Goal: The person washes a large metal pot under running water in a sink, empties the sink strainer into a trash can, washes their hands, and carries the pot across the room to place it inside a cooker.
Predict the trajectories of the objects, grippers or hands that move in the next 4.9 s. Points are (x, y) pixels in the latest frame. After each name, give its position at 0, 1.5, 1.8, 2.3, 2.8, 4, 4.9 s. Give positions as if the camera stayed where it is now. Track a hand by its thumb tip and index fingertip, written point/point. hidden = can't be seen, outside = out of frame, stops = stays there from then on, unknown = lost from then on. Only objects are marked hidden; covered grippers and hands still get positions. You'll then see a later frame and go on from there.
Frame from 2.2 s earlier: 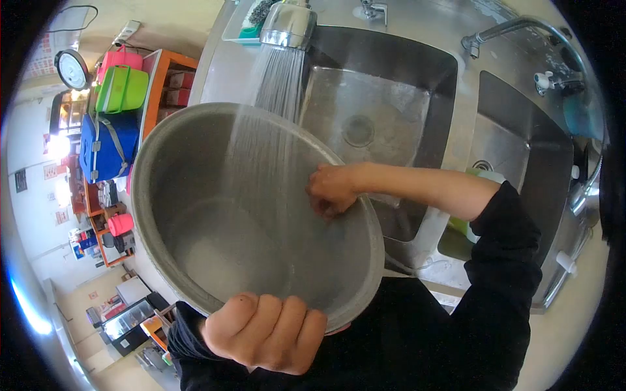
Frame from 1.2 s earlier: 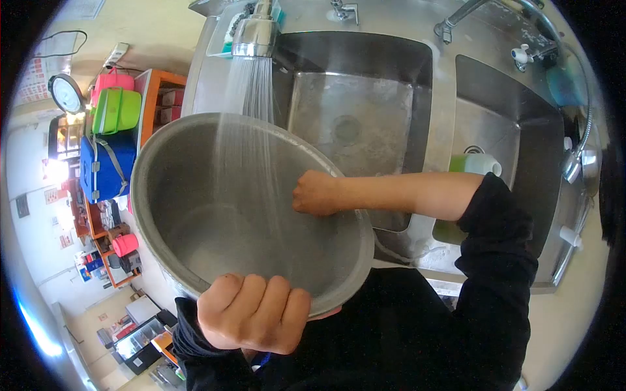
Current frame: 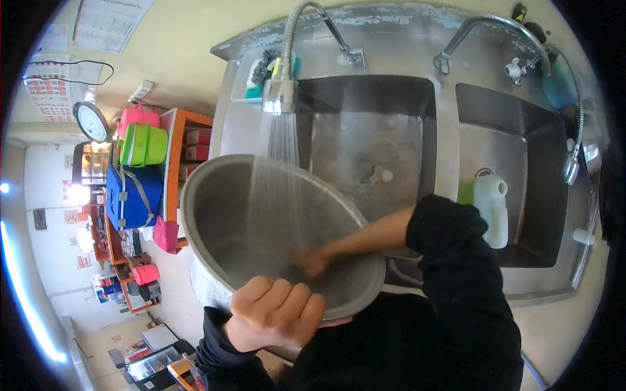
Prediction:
large metal pot: (276, 239) (243, 247) (254, 242) (257, 237) (262, 242) (283, 228) (426, 215)
left hand: (300, 307)/(292, 313) (303, 294)/(249, 284) (313, 293)/(260, 273) (303, 276)/(248, 255) (324, 253)/(271, 229) (359, 275)/(321, 239) (548, 197)/(497, 141)
right hand: (298, 279)/(290, 269) (318, 273)/(309, 271) (276, 223)/(260, 223) (304, 257)/(286, 250) (311, 216)/(293, 200) (341, 192)/(353, 188) (483, 212)/(456, 206)

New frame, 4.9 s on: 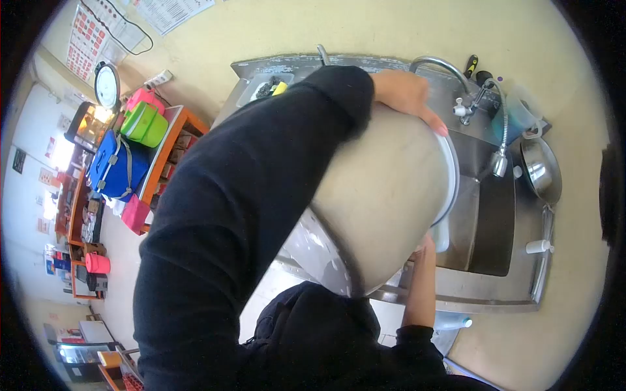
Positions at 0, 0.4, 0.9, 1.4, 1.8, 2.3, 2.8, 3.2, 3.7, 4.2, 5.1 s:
large metal pot: (367, 191) (352, 168) (302, 189) (163, 224) (197, 204) (245, 161) (251, 163) (238, 159) (220, 163) (245, 162) (252, 161)
flexible spray faucet: (323, 55) (323, 55) (323, 55) (323, 55) (323, 55) (275, 83) (275, 105) (293, 100) (320, 93) (269, 89) (300, 88)
left hand: (441, 134)/(404, 115) (312, 44)/(306, 71) (202, 98)/(219, 121) (113, 167)/(123, 184) (125, 171)/(126, 175) (181, 165)/(189, 155) (194, 161)/(198, 156) (206, 156)/(209, 153) (210, 144)/(210, 135) (185, 174)/(188, 177) (187, 172)/(186, 170)
right hand: (422, 209)/(400, 210) (454, 152)/(426, 151) (374, 94)/(368, 105) (311, 36)/(320, 42) (360, 100)/(355, 99) (300, 78)/(300, 68) (336, 92)/(338, 80) (293, 80)/(283, 81) (322, 95)/(316, 89) (264, 88)/(268, 81) (300, 99)/(299, 89)

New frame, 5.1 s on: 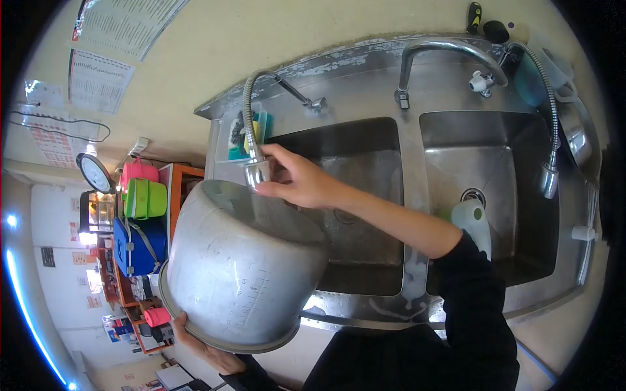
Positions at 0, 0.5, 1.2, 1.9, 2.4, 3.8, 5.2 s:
large metal pot: (243, 266) (253, 268) (250, 275) (277, 280) (290, 265) (285, 271) (555, 354)
left hand: (185, 319)/(184, 305) (198, 329)/(183, 316) (190, 365)/(175, 354) (210, 359)/(214, 347) (212, 355)/(216, 343) (236, 346)/(240, 330) outside
right hand: (259, 187)/(256, 162) (311, 116)/(310, 105) (307, 231)/(299, 238) unknown

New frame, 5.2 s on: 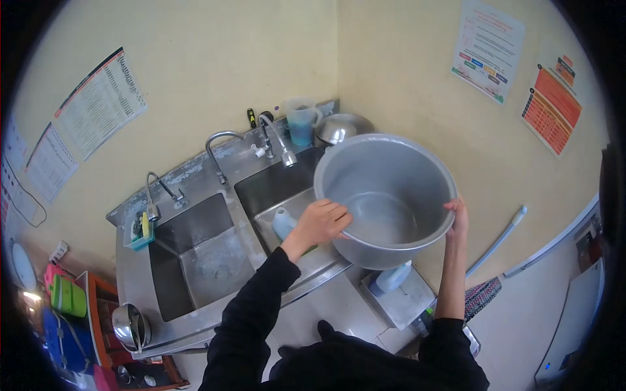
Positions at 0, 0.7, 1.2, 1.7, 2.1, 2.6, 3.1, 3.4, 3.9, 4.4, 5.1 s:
large metal pot: (385, 200) (404, 194) (401, 191) (399, 197) stops
metal sink strainer: (223, 271) (223, 271) (223, 271) (223, 271) (223, 271) (223, 270) (223, 270) (223, 270) (205, 260) (214, 263) hidden
flexible spray faucet: (152, 205) (152, 205) (152, 205) (150, 203) (158, 213) (165, 218) (162, 218) stops
left hand: (344, 237)/(343, 222) (366, 219)/(368, 203) (368, 214)/(363, 195) (175, 213)/(174, 205) (159, 228)/(160, 219) (167, 232)/(168, 223) (167, 233)/(168, 225) (168, 234)/(168, 225) (163, 236)/(163, 228) (186, 315)/(184, 307) (195, 327)/(186, 319)
right hand: (446, 205)/(444, 187) (458, 208)/(457, 204) (458, 196)/(457, 191) (304, 211)/(305, 207) (220, 282)/(220, 281) (227, 282)/(226, 281) (224, 279)/(224, 279) (226, 280)/(226, 279) (214, 264)/(214, 263) (220, 273)/(220, 271) (216, 296)/(217, 296)

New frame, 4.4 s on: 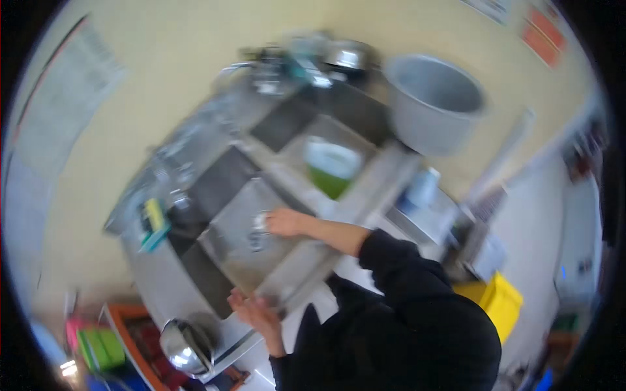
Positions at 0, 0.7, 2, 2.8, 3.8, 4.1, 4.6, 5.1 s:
metal sink strainer: (261, 223) hidden (507, 327) (498, 330) (399, 242) (249, 234) (247, 238) (247, 239)
left hand: (259, 300)/(250, 291) (271, 310)/(255, 305) (430, 332)/(424, 326) (427, 330)/(423, 326) (292, 361)/(286, 360) (275, 326)/(265, 323) (287, 324)/(279, 324) (288, 324)/(279, 322)
right hand: (272, 232)/(271, 229) (280, 261)/(280, 261) (505, 335)/(507, 334) (496, 338)/(495, 338) (401, 258)/(402, 253) (261, 232)/(258, 231) (257, 238)/(252, 239) (186, 169)/(182, 164)

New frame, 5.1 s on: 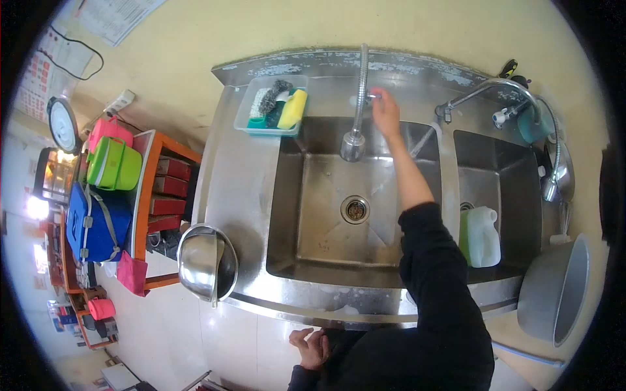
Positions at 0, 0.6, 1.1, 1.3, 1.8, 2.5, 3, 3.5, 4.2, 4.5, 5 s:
flexible spray faucet: (355, 135) (354, 135) (325, 93) (316, 79) (316, 72) (325, 74) (321, 69) (317, 74) (331, 115) stops
left hand: (323, 337)/(320, 332) (279, 274)/(285, 269) (303, 289)/(303, 284) (318, 306)/(311, 298) (325, 303)/(313, 296) (326, 302)/(312, 293) (327, 302)/(314, 294) (325, 302)/(312, 295) (320, 313)/(315, 303) (265, 311)/(271, 303) (291, 171)/(309, 165)
right hand: (372, 102)/(373, 92) (355, 137)/(351, 131) (321, 95)/(321, 90) (316, 80)/(314, 76) (318, 77)/(315, 70) (330, 89)/(327, 80) (321, 81)/(319, 75) (311, 84)/(314, 78) (339, 135)/(332, 131) (342, 121)/(331, 117) (345, 137)/(335, 136)

